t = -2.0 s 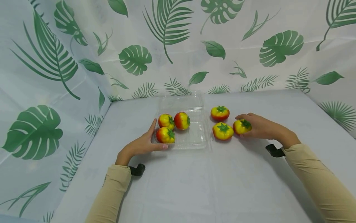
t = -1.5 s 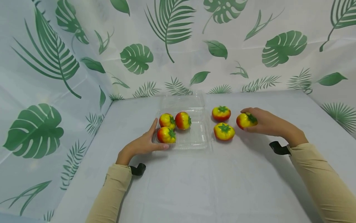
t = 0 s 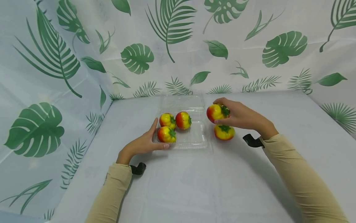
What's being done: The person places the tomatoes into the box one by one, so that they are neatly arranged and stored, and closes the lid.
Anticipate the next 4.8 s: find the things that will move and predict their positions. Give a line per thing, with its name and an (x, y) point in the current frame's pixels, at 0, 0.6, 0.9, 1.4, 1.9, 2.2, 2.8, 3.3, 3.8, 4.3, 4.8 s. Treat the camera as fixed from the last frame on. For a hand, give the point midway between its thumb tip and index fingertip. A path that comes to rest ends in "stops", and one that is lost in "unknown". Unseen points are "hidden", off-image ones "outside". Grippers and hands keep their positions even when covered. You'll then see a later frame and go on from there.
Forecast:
red and yellow tomato: (217, 113) (197, 121) (191, 126) (186, 131) (185, 133) stops
right hand: (219, 114) (201, 121) (194, 126) (189, 131) (188, 133) (188, 133) (187, 131) (187, 131) (188, 133) (191, 128) (203, 115)

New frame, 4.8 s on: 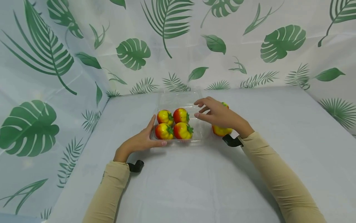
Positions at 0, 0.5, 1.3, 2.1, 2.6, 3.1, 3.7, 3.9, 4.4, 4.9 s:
red and yellow tomato: (223, 106) (223, 106) (220, 110) (222, 109) (224, 108) (226, 99) (217, 99) (215, 100) (205, 105) (198, 111)
right hand: (201, 111) (219, 100) (226, 108) (228, 109) (231, 108) (230, 98) (221, 99) (219, 100) (210, 105) (203, 112)

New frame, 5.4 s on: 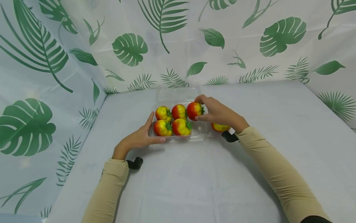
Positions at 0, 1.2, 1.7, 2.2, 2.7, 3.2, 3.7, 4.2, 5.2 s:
red and yellow tomato: (220, 126) (220, 126) (220, 126) (220, 126) (220, 126) (220, 126) (220, 126) (219, 123) (219, 114)
right hand: (201, 111) (201, 113) (200, 112) (201, 110) (203, 106) (208, 107) (214, 111) (216, 118) (221, 116)

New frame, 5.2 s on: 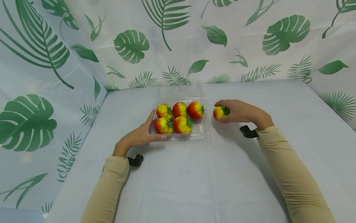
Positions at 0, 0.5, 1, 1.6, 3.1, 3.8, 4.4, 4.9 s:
red and yellow tomato: (221, 113) (220, 106) (213, 106) (201, 114) (199, 122) stops
right hand: (222, 115) (221, 106) (214, 106) (205, 114) (204, 122) (204, 123) (204, 124) (205, 109)

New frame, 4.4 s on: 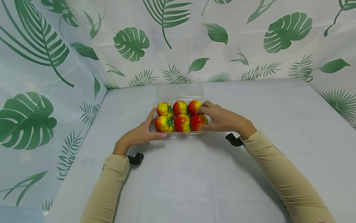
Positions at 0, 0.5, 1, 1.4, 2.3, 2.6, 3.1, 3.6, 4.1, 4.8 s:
clear plastic box with hinged lid: (180, 110) (180, 110) (180, 110) (180, 110) (181, 109) (181, 104) (181, 101) (181, 101) (180, 105) (181, 115)
left hand: (167, 120) (163, 114) (151, 103) (156, 101) (160, 101) (160, 101) (161, 101) (162, 103) (164, 103) (162, 109)
right hand: (204, 122) (206, 108) (213, 96) (213, 99) (212, 99) (212, 100) (213, 100) (213, 100) (212, 102) (211, 105)

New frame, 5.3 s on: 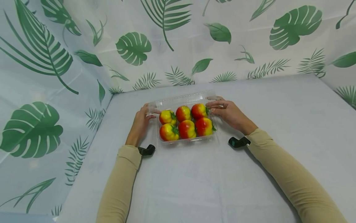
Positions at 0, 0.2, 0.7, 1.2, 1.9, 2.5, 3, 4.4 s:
right hand: (214, 108) (215, 108) (216, 104) (217, 105) (218, 107) (218, 108) (220, 118) (222, 140)

